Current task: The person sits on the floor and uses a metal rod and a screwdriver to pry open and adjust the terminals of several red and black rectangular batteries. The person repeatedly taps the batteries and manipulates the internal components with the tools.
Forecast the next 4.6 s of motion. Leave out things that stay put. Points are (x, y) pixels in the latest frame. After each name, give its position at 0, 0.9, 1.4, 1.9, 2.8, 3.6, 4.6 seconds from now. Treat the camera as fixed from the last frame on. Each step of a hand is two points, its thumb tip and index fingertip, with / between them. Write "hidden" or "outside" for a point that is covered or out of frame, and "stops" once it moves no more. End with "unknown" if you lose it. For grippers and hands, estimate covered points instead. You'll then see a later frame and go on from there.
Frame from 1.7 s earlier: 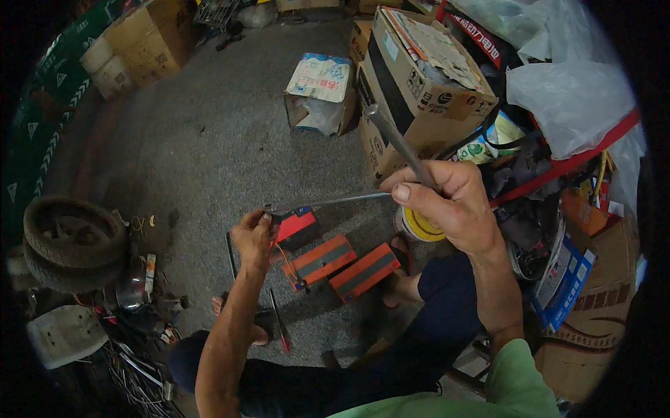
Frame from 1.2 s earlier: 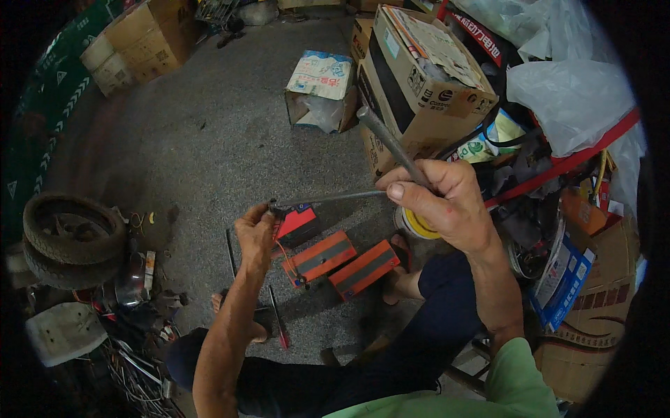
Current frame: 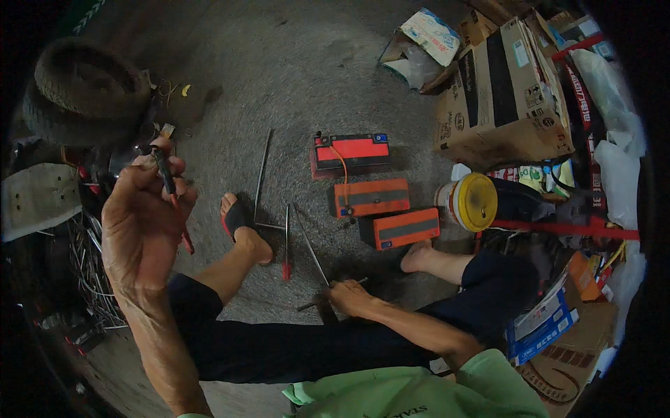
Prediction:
metal T-handle socket wrench: (315, 259) (317, 234) stops
red-handled screwdriver: (287, 247) (290, 237) (362, 209) (528, 173) (522, 173) (517, 173) hidden
short black and red battery cable: (172, 190) (182, 193) (335, 154) (368, 149) (370, 146) (368, 147) (363, 165)
left hand: (138, 169)/(149, 156) (149, 179)/(182, 160) (313, 136)/(320, 121) (362, 128)/(356, 117) (364, 130)/(357, 115) (360, 134)/(356, 116) (370, 141)/(369, 139)
right hand: (333, 297)/(327, 294) (285, 273)/(286, 262) (373, 219)/(368, 204) (530, 197)/(531, 175) (522, 200)/(521, 178) (518, 201)/(519, 179) (413, 132)/(416, 120)

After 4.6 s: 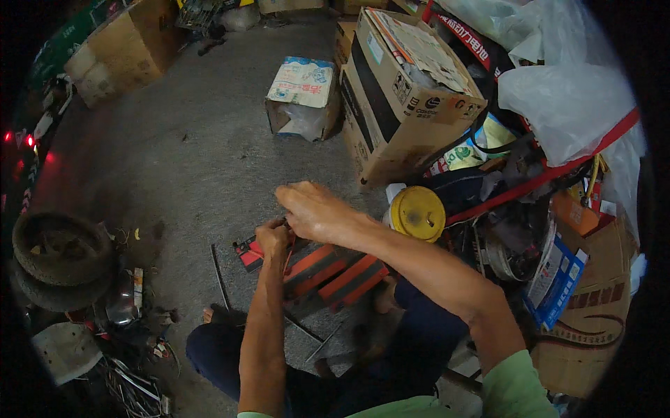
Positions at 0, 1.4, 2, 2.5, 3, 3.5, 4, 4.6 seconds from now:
red-handled screwdriver: hidden (295, 207) (293, 207) (308, 204) (306, 206) (301, 202) (304, 200) (356, 192)
short black and red battery cable: (289, 247) hidden (297, 228) (300, 232) (310, 231) (307, 227) (303, 235) (293, 234)
left hand: (284, 224)/(284, 221) (305, 236)/(284, 230) (308, 231)/(288, 224) (311, 235)/(300, 231) (317, 236)/(311, 230) (314, 231)/(304, 217) (308, 239)/(299, 224) (299, 252)/(291, 231)
right hand: (290, 217)/(288, 204) (296, 204)/(298, 195) (298, 205)/(299, 197) (314, 200)/(318, 190) (309, 204)/(311, 195) (305, 199)/(306, 190) (309, 192)/(310, 186) (329, 155)/(334, 165)

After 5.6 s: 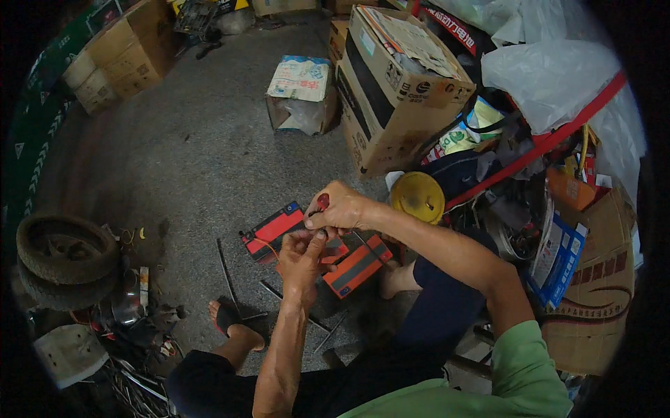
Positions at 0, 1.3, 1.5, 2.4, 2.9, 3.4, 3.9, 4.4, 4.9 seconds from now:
red-handled screwdriver: (349, 228) (312, 215) (314, 212) (358, 173) (344, 200) (341, 199) (343, 196) (339, 227) (321, 217)
short black and red battery cable: (313, 232) (302, 232) (300, 230) (288, 238) (296, 235) (298, 236) (298, 234) (291, 241) (287, 233)
left hand: (320, 232)/(316, 230) (307, 234)/(302, 228) (304, 232)/(298, 225) (282, 235)/(279, 234) (293, 235)/(287, 233) (295, 231)/(290, 231) (291, 232)/(289, 230) (290, 241)/(288, 237) (287, 231)/(288, 229)
right hand: (309, 225)/(311, 226) (307, 228)/(308, 222) (305, 226)/(304, 219) (334, 153)/(348, 174) (342, 149)/(339, 178) (339, 155)/(339, 179) (343, 152)/(343, 178) (305, 233)/(324, 221) (304, 226)/(318, 212)

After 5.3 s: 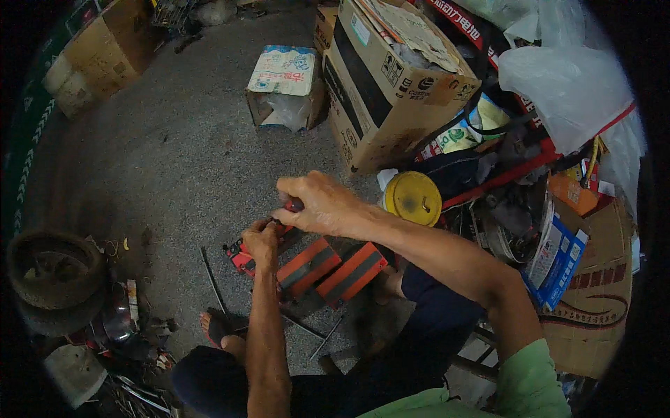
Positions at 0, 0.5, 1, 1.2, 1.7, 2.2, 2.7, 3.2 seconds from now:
red-handled screwdriver: (292, 207) (286, 200) (284, 194) (283, 196) (275, 190) (270, 199) stops
left hand: (272, 222)/(275, 220) (272, 220)/(271, 217) (272, 222)/(270, 218) (281, 225)/(274, 225) (285, 236)/(281, 231) (273, 242)/(271, 233) (187, 242)/(171, 229) (247, 352)/(246, 346)
right hand: (280, 217)/(290, 204) (271, 207)/(283, 198) (271, 201)/(283, 192) (268, 202)/(280, 192) (262, 199)/(271, 170) (257, 188)/(266, 171) (253, 191)/(260, 178) (253, 185)/(255, 165)

